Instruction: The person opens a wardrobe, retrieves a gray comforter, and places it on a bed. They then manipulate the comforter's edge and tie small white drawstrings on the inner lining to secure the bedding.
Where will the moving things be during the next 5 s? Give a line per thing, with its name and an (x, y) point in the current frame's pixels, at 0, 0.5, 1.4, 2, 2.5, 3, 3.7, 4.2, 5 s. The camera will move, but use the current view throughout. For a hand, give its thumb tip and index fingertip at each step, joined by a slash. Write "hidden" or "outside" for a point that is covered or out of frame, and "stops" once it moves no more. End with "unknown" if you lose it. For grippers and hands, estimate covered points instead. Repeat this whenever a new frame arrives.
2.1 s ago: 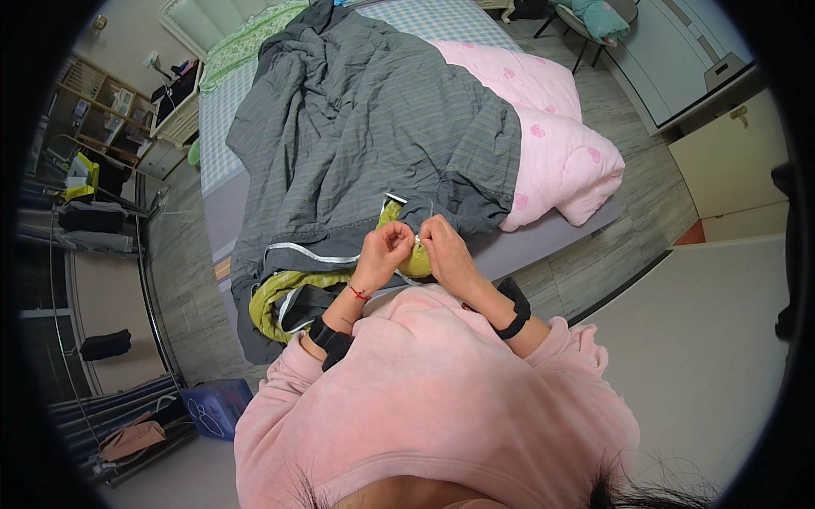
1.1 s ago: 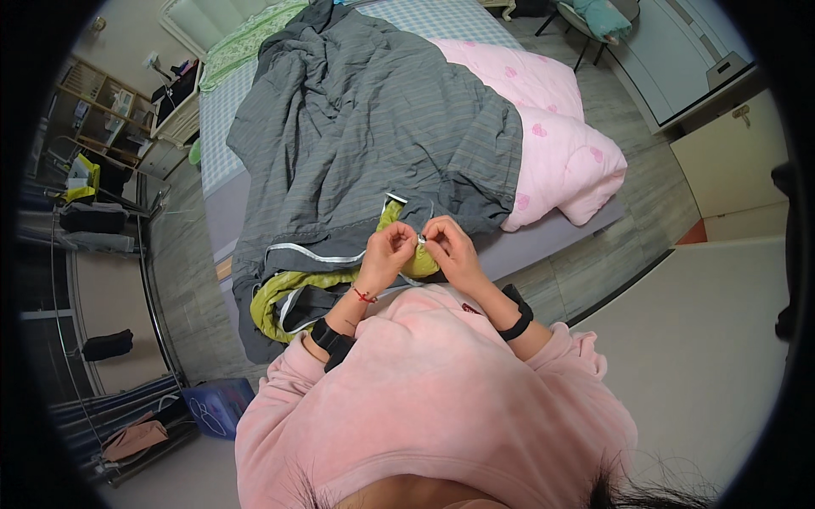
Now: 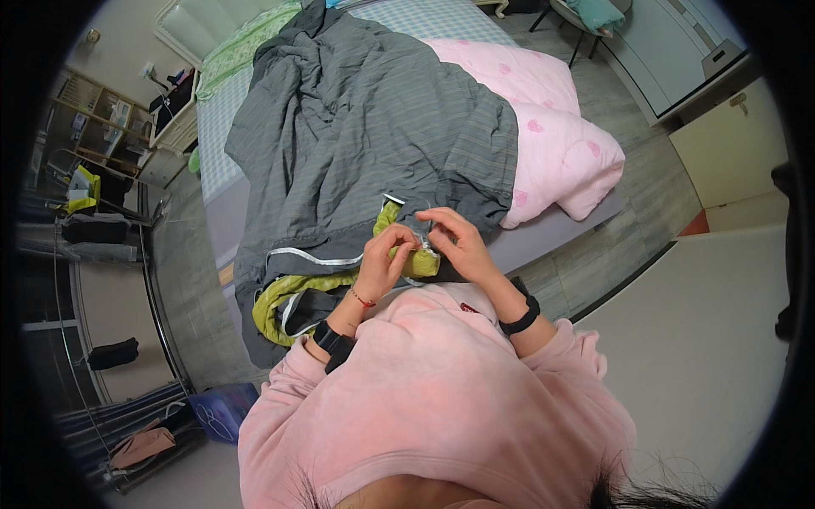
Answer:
gray striped duvet cover: (371, 140) (370, 144) (350, 144) (359, 141) (355, 143) (357, 143) (359, 144) stops
yellow-green inner quilt: (336, 281) (322, 281) (346, 274) (349, 274) (349, 274) (350, 274) (347, 275) (364, 252) (354, 272)
left hand: (409, 240)/(410, 240) (372, 251)/(371, 248) (403, 249)/(398, 241) (416, 244)/(408, 236) (412, 237)/(409, 234) (416, 242)/(412, 240) (390, 239)/(390, 239) (345, 237)/(346, 234) (427, 228)/(424, 228)
right hand: (430, 238)/(424, 229) (426, 262)/(415, 236) (427, 249)/(420, 238) (423, 223)/(425, 225) (434, 210)/(431, 213) (477, 174)/(473, 172) (442, 212)/(443, 211) (469, 191)/(465, 191) (436, 219)/(438, 216)

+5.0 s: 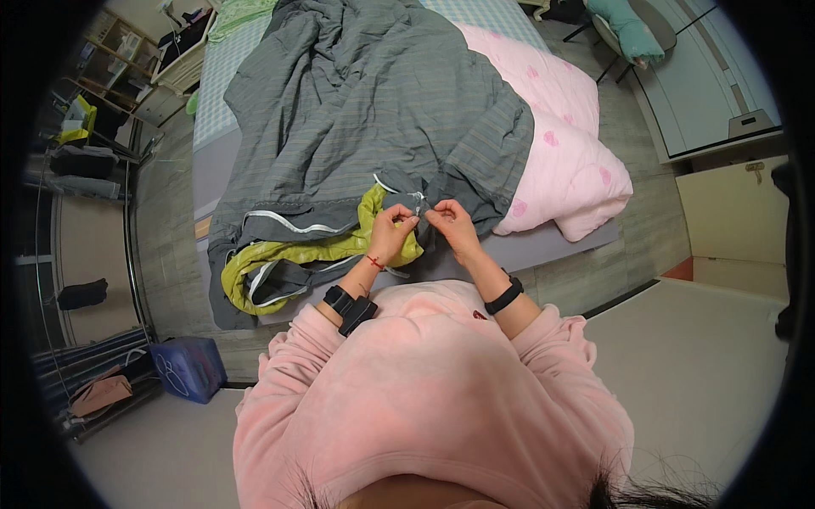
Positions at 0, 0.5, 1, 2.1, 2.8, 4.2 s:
gray striped duvet cover: (369, 117) (368, 116) (367, 117) (365, 115) (313, 136) (265, 163)
yellow-green inner quilt: (335, 248) (335, 248) (335, 248) (335, 248) (335, 248) (297, 287)
left hand: (417, 221)/(414, 220) (404, 212)/(405, 215) (398, 209)/(402, 210) (379, 201)/(391, 205) (311, 246)/(313, 243) (270, 290)/(269, 292)
right hand: (428, 213)/(432, 211) (433, 212)/(424, 210) (432, 209)/(429, 204) (432, 200)/(432, 209) (370, 238)/(380, 254) (273, 265)/(275, 273)

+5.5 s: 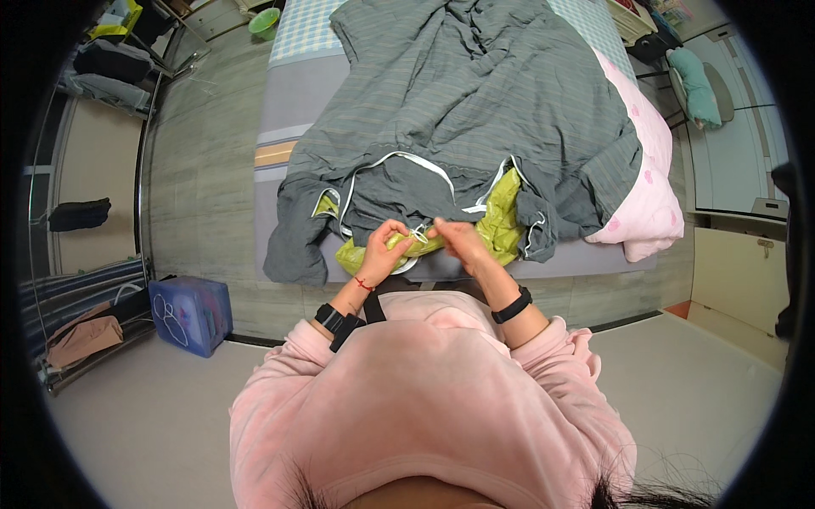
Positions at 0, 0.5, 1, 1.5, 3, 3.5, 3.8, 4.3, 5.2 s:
left hand: (411, 242)/(407, 234) (411, 242)/(410, 237) (414, 242)/(414, 239) (416, 242)/(415, 239) (416, 239)/(417, 234) (417, 234)/(415, 234) (416, 236)/(412, 235) (399, 224)/(403, 227) (414, 252)/(417, 247)
right hand: (438, 217)/(433, 231) (428, 224)/(424, 229) (425, 256)/(430, 262) (426, 243)/(430, 238) (430, 237)/(430, 242) (436, 224)/(432, 229) (424, 229)/(420, 232) (417, 236)/(416, 235) (415, 239)/(417, 237)

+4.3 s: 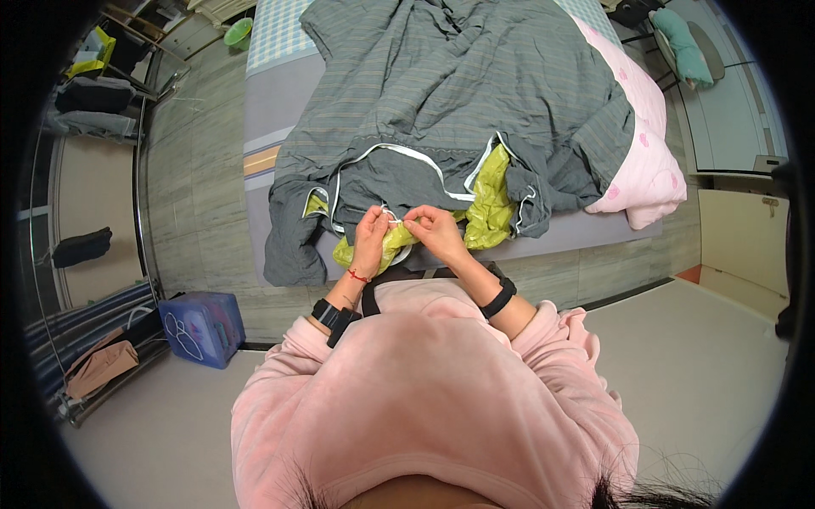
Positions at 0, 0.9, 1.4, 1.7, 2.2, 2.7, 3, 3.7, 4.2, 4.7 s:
yellow-green inner quilt: (400, 237) (399, 238) (401, 219) (410, 218) (419, 219) (417, 222) (414, 226) (404, 241) stops
left hand: (386, 215)/(390, 217) (405, 241)/(407, 236) (373, 212)/(386, 215) (391, 223)/(397, 216) (393, 230)/(398, 218) (396, 218)/(402, 209) (398, 215)/(403, 211) (395, 218)/(402, 216) (400, 224)/(403, 220) (399, 225)/(401, 222)
right hand: (406, 224)/(405, 223) (403, 227)/(405, 225) (420, 226)/(427, 230) (434, 212)/(439, 230) (447, 209)/(443, 219) (437, 234)/(444, 231) (430, 219)/(433, 217) (409, 231)/(409, 231) (415, 218)/(415, 214) (408, 221)/(410, 217)

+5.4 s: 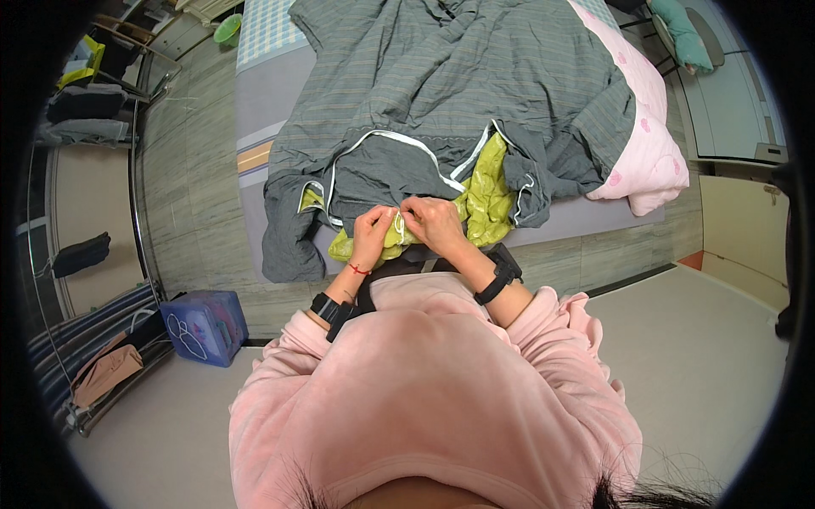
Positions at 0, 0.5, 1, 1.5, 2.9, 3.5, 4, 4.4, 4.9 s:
left hand: (396, 214)/(396, 214) (397, 215)/(398, 214) (391, 214)/(393, 216) (396, 215)/(396, 215) (392, 209)/(393, 209) (390, 208)/(392, 209) (388, 211)/(390, 216) (400, 231)/(400, 226) (400, 228)/(398, 224)
right hand: (405, 214)/(409, 211) (407, 210)/(409, 208) (408, 205)/(412, 206) (411, 204)/(410, 214) (406, 209)/(408, 206) (402, 209)/(403, 206) (405, 227)/(408, 224) (410, 231)/(413, 228) (410, 223)/(413, 221)

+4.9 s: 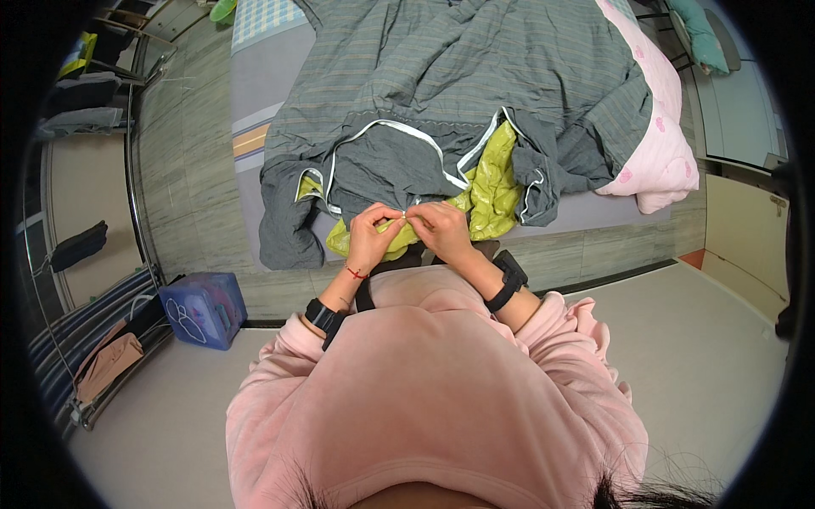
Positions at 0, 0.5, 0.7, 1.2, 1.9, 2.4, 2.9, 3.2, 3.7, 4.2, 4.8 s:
gray striped duvet cover: (447, 74) (445, 73) (445, 73) (458, 72) (500, 88) (508, 91) (502, 89) (499, 90) (493, 89) stops
yellow-green inner quilt: (404, 238) (402, 245) (403, 251) (446, 252) (481, 259) (486, 256) (474, 256) (469, 257) (465, 254) stops
left hand: (400, 221)/(399, 217) (402, 216)/(409, 219) (406, 214)/(414, 226) (447, 218)/(454, 216) (490, 230)/(493, 231) (495, 238)/(497, 227) (481, 235)/(482, 228) (476, 232)/(479, 231) (469, 230)/(473, 228) stops
right hand: (412, 218)/(415, 215) (417, 224)/(419, 222) (416, 231)/(419, 230) (469, 228)/(478, 222) (507, 253)/(509, 254) (515, 238)/(519, 236) (498, 240)/(498, 238) (485, 236)/(485, 238) stops

